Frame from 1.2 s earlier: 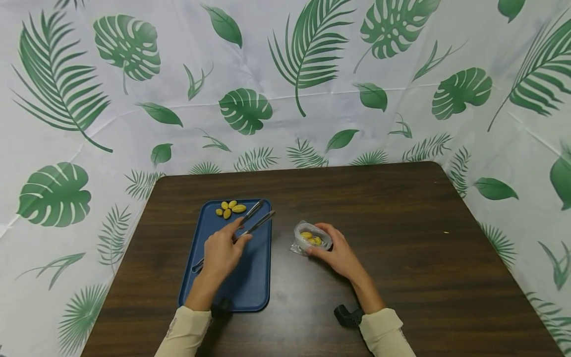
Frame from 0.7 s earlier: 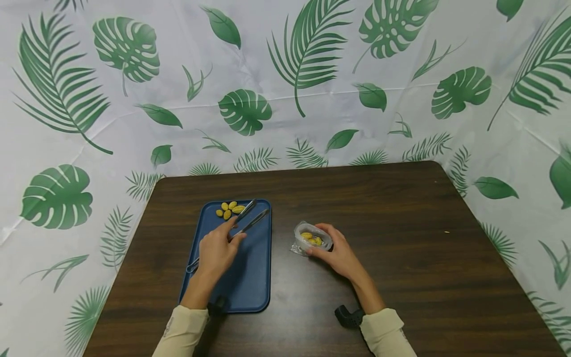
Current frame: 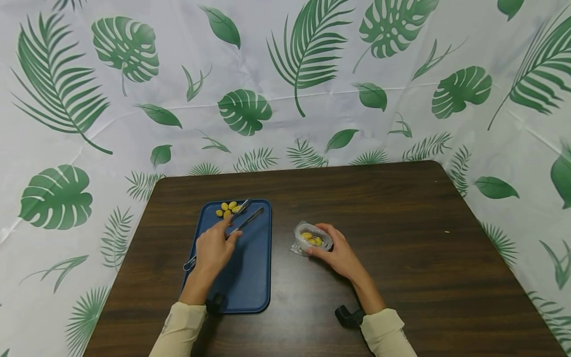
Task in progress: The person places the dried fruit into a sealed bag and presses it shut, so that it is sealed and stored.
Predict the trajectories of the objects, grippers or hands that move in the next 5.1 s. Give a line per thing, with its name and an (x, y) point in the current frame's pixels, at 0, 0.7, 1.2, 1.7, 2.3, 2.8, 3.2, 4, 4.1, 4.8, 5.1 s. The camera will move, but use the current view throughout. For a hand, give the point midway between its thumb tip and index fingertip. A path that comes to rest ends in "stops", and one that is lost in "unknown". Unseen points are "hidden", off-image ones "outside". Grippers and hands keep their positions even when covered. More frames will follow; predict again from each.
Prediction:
metal tongs: (221, 236) (217, 232) (214, 232) (211, 231) (211, 233) (211, 235) (210, 235) (213, 235) (214, 234) (218, 235) (221, 236)
large oblong yellow dried fruit: (238, 209) (238, 209) (238, 209) (238, 209) (241, 209) (242, 209) (241, 205) (248, 203) (249, 202) (255, 202) (259, 204)
left hand: (241, 223) (237, 220) (232, 219) (229, 218) (230, 222) (229, 222) (227, 221) (232, 219) (233, 219) (239, 221) (242, 222)

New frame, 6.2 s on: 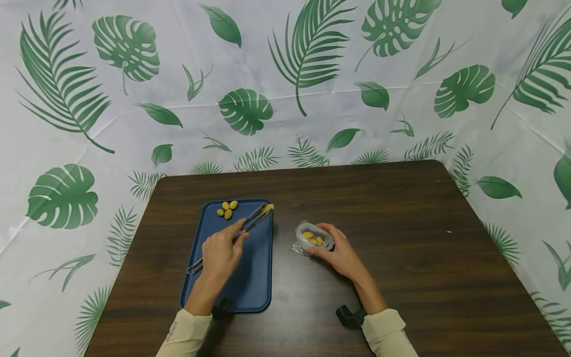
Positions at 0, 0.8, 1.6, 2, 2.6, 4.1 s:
metal tongs: (229, 239) (238, 243) (246, 245) (250, 246) (255, 246) (268, 248)
large oblong yellow dried fruit: (269, 208) (278, 215) (286, 219) (291, 219) (297, 222) (311, 227)
left hand: (251, 226) (260, 231) (267, 235) (272, 235) (277, 237) (290, 240)

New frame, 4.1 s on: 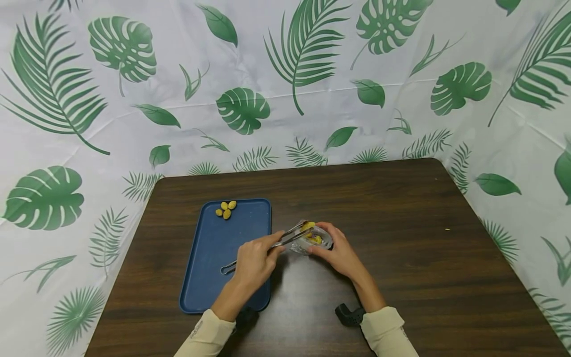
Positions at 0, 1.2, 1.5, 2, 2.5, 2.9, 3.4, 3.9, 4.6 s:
metal tongs: (266, 247) (255, 243) (251, 245) (247, 245) (243, 245) (239, 244) (234, 243) (231, 243) (225, 242)
left hand: (288, 239) (275, 235) (272, 234) (267, 234) (263, 233) (256, 231) (252, 230) (248, 230) (242, 229)

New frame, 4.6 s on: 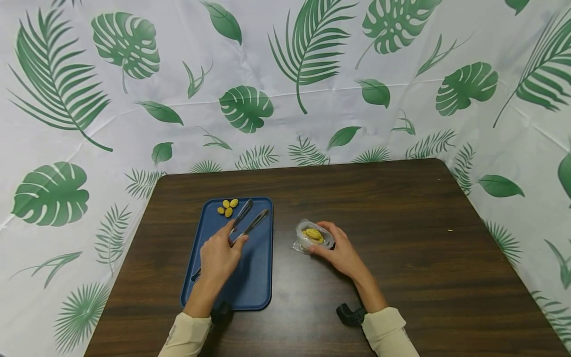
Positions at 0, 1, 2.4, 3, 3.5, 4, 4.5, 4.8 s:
metal tongs: (227, 241) (220, 239) (205, 239) (204, 240) (202, 242) stops
left hand: (244, 228) (237, 226) (223, 223) (219, 225) stops

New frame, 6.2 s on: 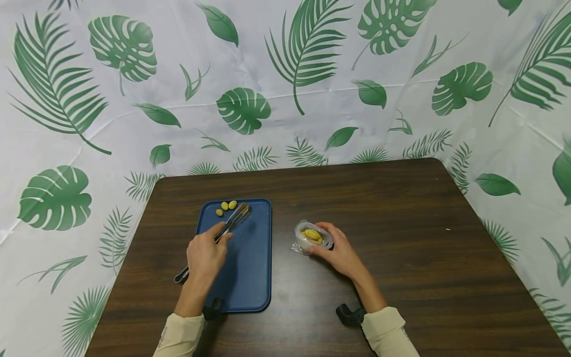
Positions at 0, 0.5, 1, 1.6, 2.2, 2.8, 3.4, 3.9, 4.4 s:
metal tongs: (211, 243) (221, 241) (228, 241) (234, 240) (242, 239) (251, 240) (262, 243) (269, 246) (268, 244)
small oval yellow dried fruit: (244, 209) (256, 210) (265, 211) (275, 212) (283, 213) (292, 215) (304, 221) (313, 227) (322, 241)
left hand: (231, 227) (241, 228) (247, 228) (256, 229) (264, 229) (273, 231) (284, 236) (292, 240) (290, 237)

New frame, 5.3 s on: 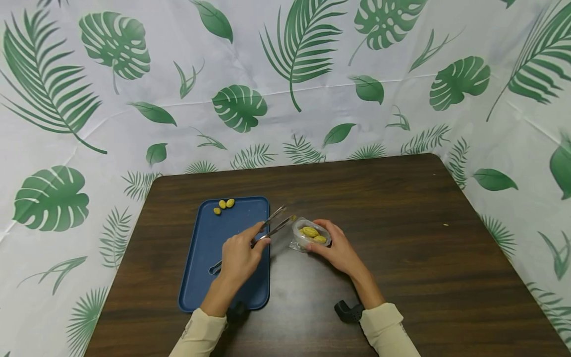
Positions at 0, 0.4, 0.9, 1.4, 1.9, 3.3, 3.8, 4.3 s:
metal tongs: (251, 241) (246, 241) (238, 240) (234, 240) (223, 239) (208, 236) (203, 235) (200, 236)
left hand: (270, 230) (264, 229) (258, 229) (252, 228) (243, 225) (224, 222) (220, 221) (215, 220)

